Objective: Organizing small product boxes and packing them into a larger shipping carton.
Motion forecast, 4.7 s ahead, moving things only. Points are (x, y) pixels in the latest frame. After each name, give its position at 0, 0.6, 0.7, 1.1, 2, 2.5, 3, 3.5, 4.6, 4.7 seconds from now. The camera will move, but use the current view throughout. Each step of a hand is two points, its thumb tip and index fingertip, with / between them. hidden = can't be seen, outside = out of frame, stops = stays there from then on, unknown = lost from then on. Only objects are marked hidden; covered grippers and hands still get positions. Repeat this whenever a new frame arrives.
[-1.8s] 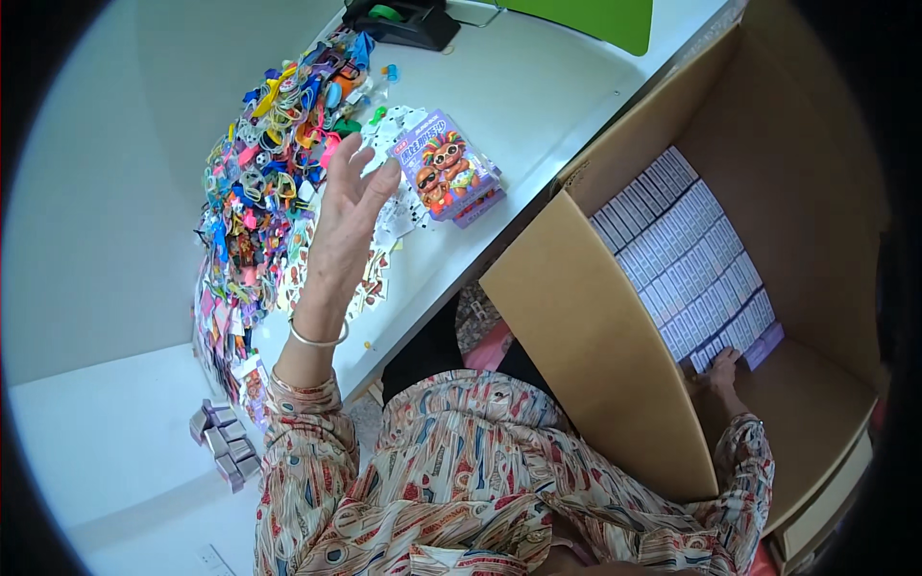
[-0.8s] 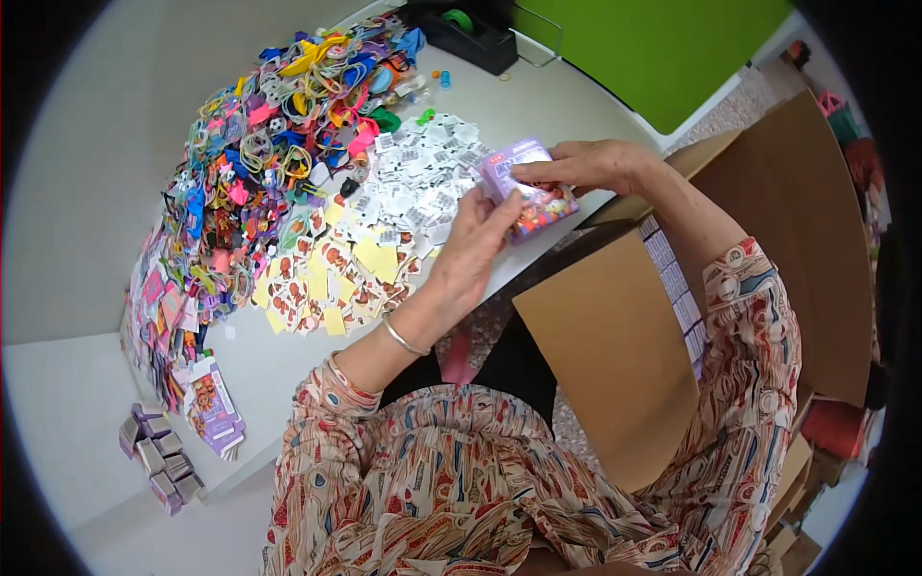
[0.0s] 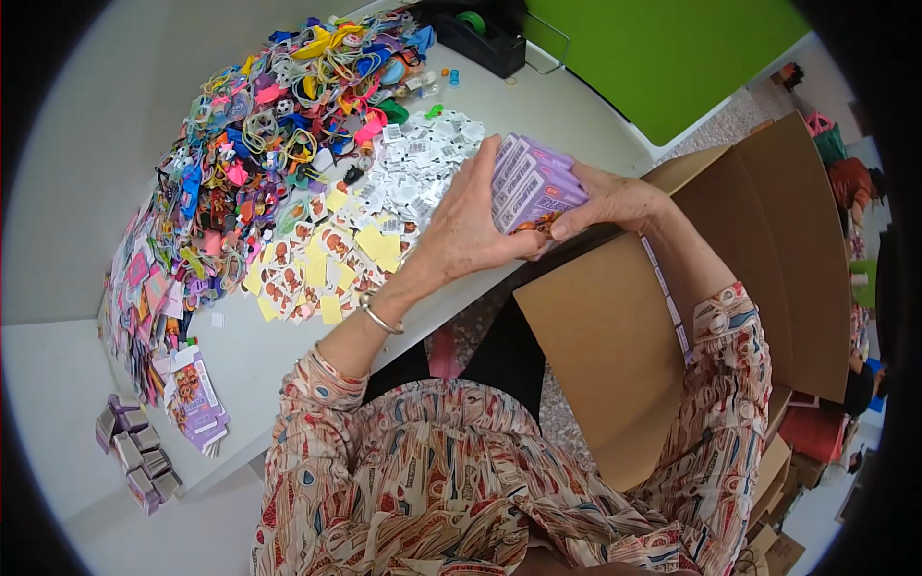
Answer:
stack of small purple product boxes: (534, 187) (540, 222) (540, 222) (540, 220) (518, 222) (518, 224) (519, 223) (519, 221) (519, 212) (518, 208)
left hand: (532, 233)/(490, 137) (512, 262)/(530, 173) (515, 262)/(530, 173) (517, 258)/(527, 171) (500, 234)/(478, 191) (473, 206)/(474, 194) (476, 198)/(479, 195) (476, 194)/(477, 191) (521, 251)/(483, 198) (523, 249)/(482, 201)
right hand: (557, 227)/(535, 156) (573, 272)/(559, 183) (570, 270)/(556, 188) (559, 266)/(543, 170) (562, 248)/(540, 187) (566, 252)/(544, 194) (566, 253)/(543, 193) (566, 250)/(539, 190) (555, 214)/(533, 151) (556, 210)/(540, 150)

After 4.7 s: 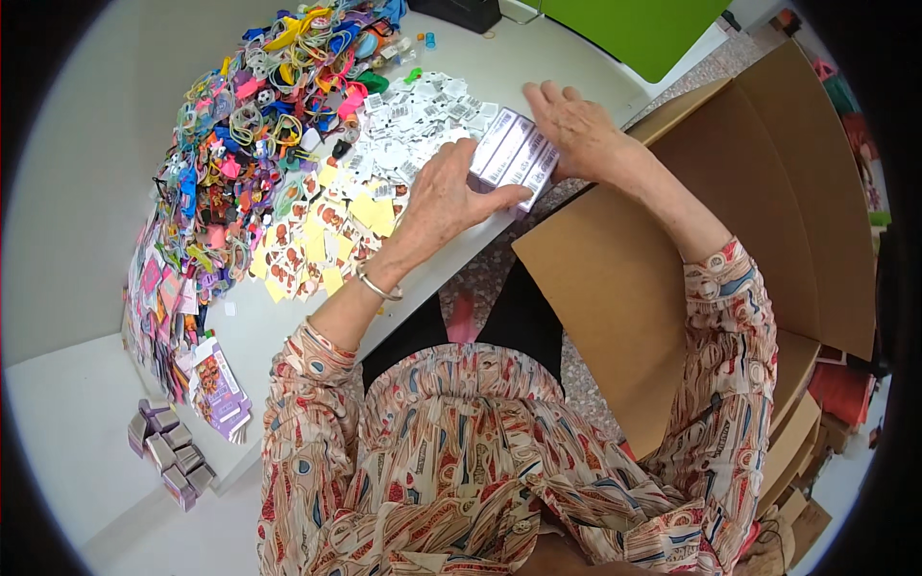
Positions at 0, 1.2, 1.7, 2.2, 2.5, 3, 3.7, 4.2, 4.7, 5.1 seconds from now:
stack of small purple product boxes: (514, 158) (506, 123) (769, 210) (703, 348) (686, 349) (674, 340) (669, 336) (662, 338) (664, 336) (670, 336)
left hand: (523, 199)/(477, 156) (543, 221)/(514, 172) (558, 242)/(564, 207) (617, 257)/(615, 234) (618, 246)/(617, 231) (622, 237)/(611, 224) (627, 237)/(619, 233) (622, 237)/(616, 233) (631, 228)/(619, 227) (614, 222)/(609, 223)
right hand: (558, 158)/(532, 99) (500, 158)/(550, 102) (748, 193)/(737, 171) (671, 376)/(682, 347) (659, 379)/(664, 356) (649, 365)/(643, 351) (637, 377)/(655, 342) (623, 369)/(650, 341) (616, 344)/(646, 342) (651, 332)/(669, 347)

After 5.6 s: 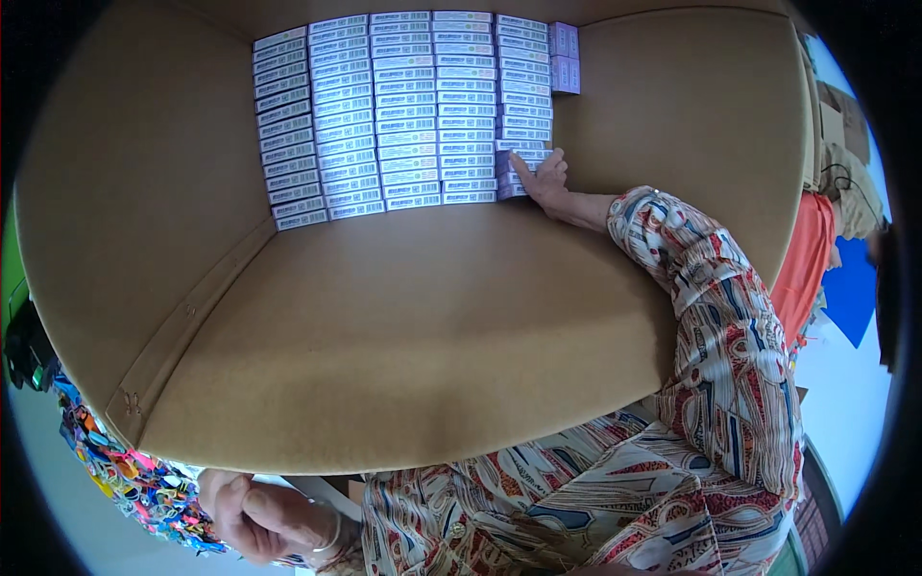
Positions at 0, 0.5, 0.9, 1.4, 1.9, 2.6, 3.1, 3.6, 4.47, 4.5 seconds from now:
stack of small purple product boxes: (523, 174) (557, 185) (557, 185) (552, 172) (551, 178) (552, 187) (517, 178) stops
single small purple product box: hidden hidden hidden hidden hidden (535, 177) (466, 161) (506, 185) (472, 160) (472, 160)
left hand: (240, 526)/(218, 491) (504, 222)/(529, 180) (489, 194)/(484, 159) (500, 192)/(499, 157) (510, 204)/(514, 161) (516, 208)/(519, 192) (429, 178)/(439, 160) (465, 200)/(479, 184) (449, 172)/(459, 158) (448, 172)/(459, 158)
right hand: (509, 157)/(559, 153) (561, 80)/(570, 109) (538, 88)/(529, 118) (545, 85)/(522, 123) (549, 92)/(524, 126) (534, 90)/(516, 121) (542, 91)/(515, 134) (541, 98)/(519, 144) (530, 199)/(534, 179) (531, 203)/(532, 180)

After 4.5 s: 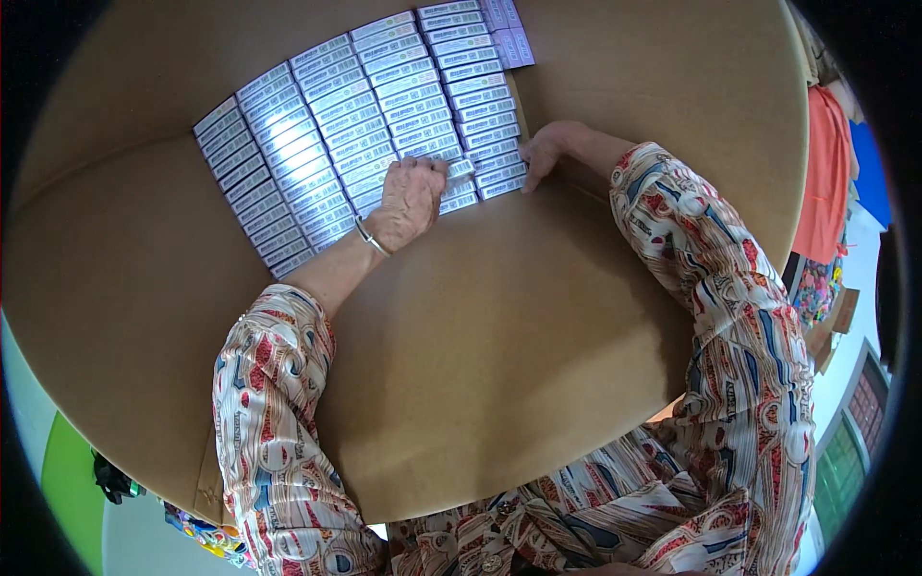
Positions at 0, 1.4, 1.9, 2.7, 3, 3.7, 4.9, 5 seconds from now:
single small purple product box: (449, 170) (459, 176) (459, 178) (491, 158) (500, 151) (499, 138) (462, 96) (464, 110)
left hand: (428, 191)/(435, 171) (431, 194)/(440, 178) (431, 200)/(443, 176) (466, 172)/(472, 154) (481, 164)/(477, 152) (478, 148)/(477, 136) (453, 118)/(443, 94) (449, 136)/(443, 103)
right hand: (530, 196)/(530, 169) (510, 183)/(520, 158) (511, 190)/(521, 156) (499, 209)/(515, 150) (505, 203)/(509, 158) (510, 184)/(503, 158) (504, 159)/(526, 148) (503, 156)/(527, 131)

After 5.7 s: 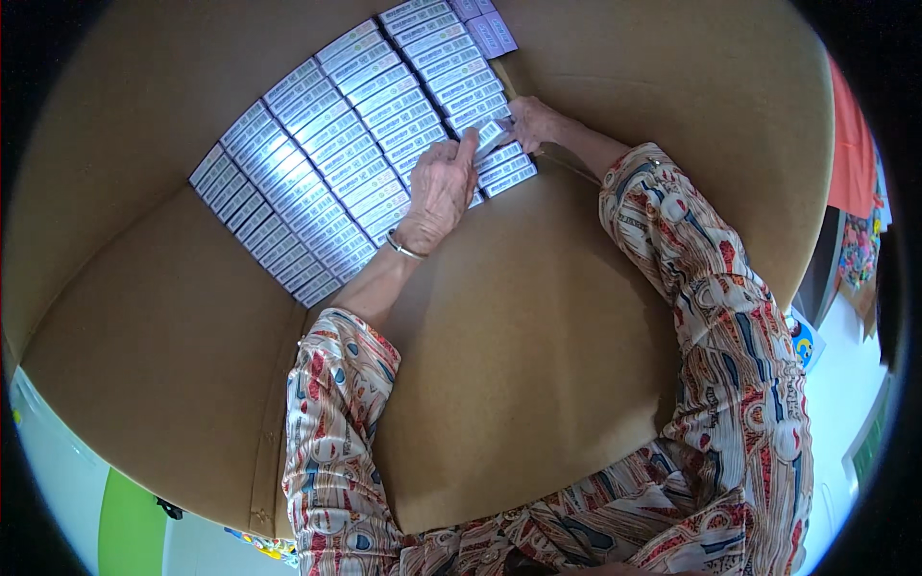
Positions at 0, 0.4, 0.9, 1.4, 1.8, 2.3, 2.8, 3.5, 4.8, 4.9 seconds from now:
left hand: (470, 170)/(474, 132) (470, 169)/(482, 136) (482, 150)/(482, 138) (469, 176)/(461, 156) (483, 174)/(480, 164) (478, 175)/(487, 155) (475, 176)/(482, 156) (457, 178)/(462, 146) (502, 196)/(518, 160) (499, 195)/(514, 162)
right hand: (498, 125)/(503, 127) (506, 128)/(509, 136) (487, 133)/(510, 124) (515, 129)/(509, 115) (518, 123)/(515, 113) (530, 127)/(521, 117) (530, 139)/(532, 140) (498, 134)/(516, 132) (509, 87)/(500, 118) (503, 92)/(496, 124)

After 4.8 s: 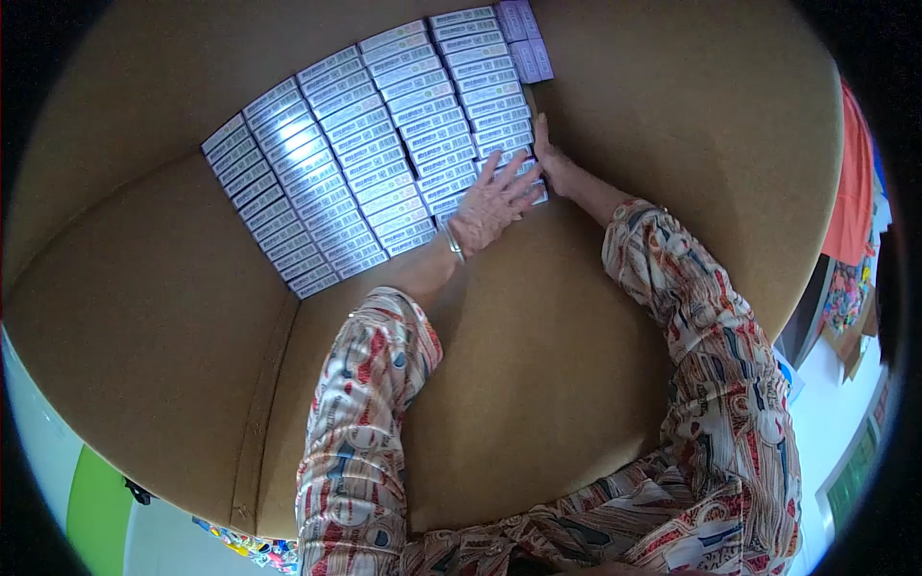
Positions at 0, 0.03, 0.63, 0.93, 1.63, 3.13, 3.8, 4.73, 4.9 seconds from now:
left hand: (510, 216)/(532, 184) (507, 215)/(527, 185) (513, 213)/(528, 164) (495, 220)/(505, 166) (476, 202)/(470, 147) (473, 197)/(471, 137) (467, 218)/(492, 185) (453, 556)/(417, 557) (455, 546)/(421, 543)
right hand: (533, 113)/(516, 141) (527, 116)/(511, 146) (537, 86)/(519, 99) (520, 85)/(501, 101) (503, 73)/(511, 81) (427, 88)/(456, 15) (412, 90)/(438, 20) (304, 89)/(291, 92) (161, 93)/(163, 33)

